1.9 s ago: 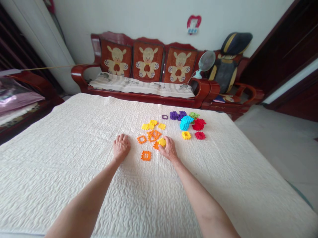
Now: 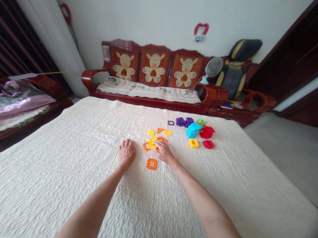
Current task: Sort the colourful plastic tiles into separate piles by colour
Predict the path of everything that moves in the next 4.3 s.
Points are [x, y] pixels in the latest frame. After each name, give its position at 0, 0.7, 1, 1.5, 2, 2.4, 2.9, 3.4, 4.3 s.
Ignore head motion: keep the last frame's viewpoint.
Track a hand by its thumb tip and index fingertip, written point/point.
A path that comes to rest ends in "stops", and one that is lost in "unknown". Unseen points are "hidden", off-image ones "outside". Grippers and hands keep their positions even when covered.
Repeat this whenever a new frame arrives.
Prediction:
yellow square tile: [155, 140] [164, 141] [173, 148] [173, 150] [174, 150] [190, 145] [194, 141] stops
right hand: [154, 148]/[152, 145] [166, 145]/[164, 141] [177, 150]/[177, 149] [176, 156]/[177, 149] [175, 156]/[177, 149] [189, 149]/[195, 144] [193, 145]/[198, 141] [193, 150]/[197, 145] [164, 156]/[167, 149]

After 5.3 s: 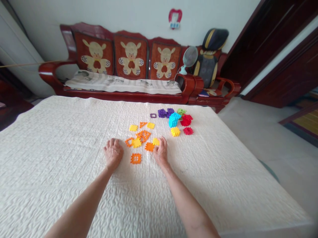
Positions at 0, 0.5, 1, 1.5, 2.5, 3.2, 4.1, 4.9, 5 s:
yellow square tile: [156, 141] [156, 141] [157, 141] [157, 141] [175, 130] stops
right hand: [158, 148]/[157, 138] [155, 144]/[158, 138] [157, 145]/[160, 139] [157, 146]/[159, 139] [165, 139]/[164, 132] [150, 151]/[148, 144] [147, 152]/[147, 143] [155, 127]/[152, 126] [157, 128]/[154, 128]

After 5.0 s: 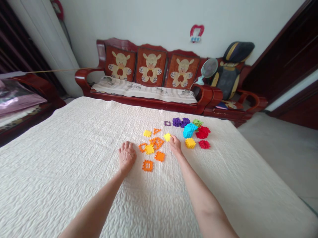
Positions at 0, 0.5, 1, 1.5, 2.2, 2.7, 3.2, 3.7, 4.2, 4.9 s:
yellow square tile: [167, 137] [171, 151] [171, 150] [171, 150] [191, 142] stops
right hand: [171, 137]/[168, 136] [175, 150]/[175, 145] [169, 152]/[174, 147] [170, 154]/[174, 147] [188, 145]/[195, 141] [191, 144]/[197, 139] [169, 153]/[168, 147] [152, 152]/[151, 143] [153, 150]/[153, 148] [153, 145]/[153, 146]

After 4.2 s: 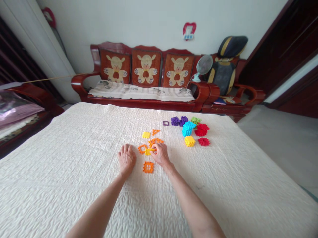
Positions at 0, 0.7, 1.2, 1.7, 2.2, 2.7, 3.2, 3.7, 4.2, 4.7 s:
yellow square tile: [149, 151] [149, 146] [146, 168] [153, 156] [157, 154] [154, 160] [155, 163] [155, 162] [155, 162] [189, 139]
orange window-pattern square tile: [149, 167] [149, 167] [149, 165] [148, 153] stops
right hand: [152, 151]/[152, 149] [153, 146]/[153, 147] [150, 167]/[150, 168] [158, 155]/[157, 156] [161, 154]/[158, 153] [159, 161]/[154, 160] [160, 166]/[156, 163] [153, 165]/[157, 160] [155, 167]/[158, 160] [190, 141]/[193, 138]

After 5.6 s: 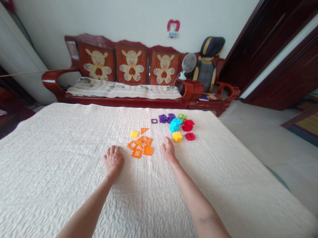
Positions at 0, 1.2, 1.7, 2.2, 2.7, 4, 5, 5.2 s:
yellow square tile: [135, 134] [134, 134] [146, 135] [153, 141] [151, 141] [155, 143] [176, 135] [177, 135]
right hand: [164, 144]/[163, 138] [137, 138]/[135, 134] [146, 139]/[146, 132] [152, 144]/[154, 139] [150, 144]/[153, 140] [155, 148]/[157, 141] [176, 141]/[178, 135] [163, 149]/[161, 143]

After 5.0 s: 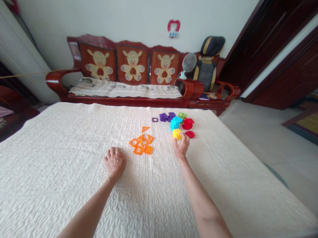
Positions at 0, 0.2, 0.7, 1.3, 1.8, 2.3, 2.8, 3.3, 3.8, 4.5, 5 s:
orange triangle tile: [151, 139] [151, 139] [151, 138] [150, 139] [151, 139] [157, 140] [158, 130] [158, 128] [159, 128] [162, 126] [162, 126]
orange triangle tile: [145, 129] [145, 129] [145, 129] [145, 129] [145, 129] [145, 129] [145, 129] [145, 129] [145, 129] [145, 129] [154, 133]
left hand: [121, 153]/[120, 151] [121, 153]/[120, 151] [119, 151]/[118, 150] [118, 151]/[117, 149] [119, 151]/[117, 149] [118, 151]/[117, 149] [118, 143]/[117, 141] stops
right hand: [175, 138]/[178, 133] [163, 146]/[162, 141] [152, 142]/[155, 138] [152, 141]/[153, 137] [153, 142]/[153, 139] [159, 143]/[158, 138] [160, 132]/[158, 130] [157, 131]/[158, 128] [158, 129]/[159, 128] [146, 132]/[144, 129] [154, 133]/[155, 129]

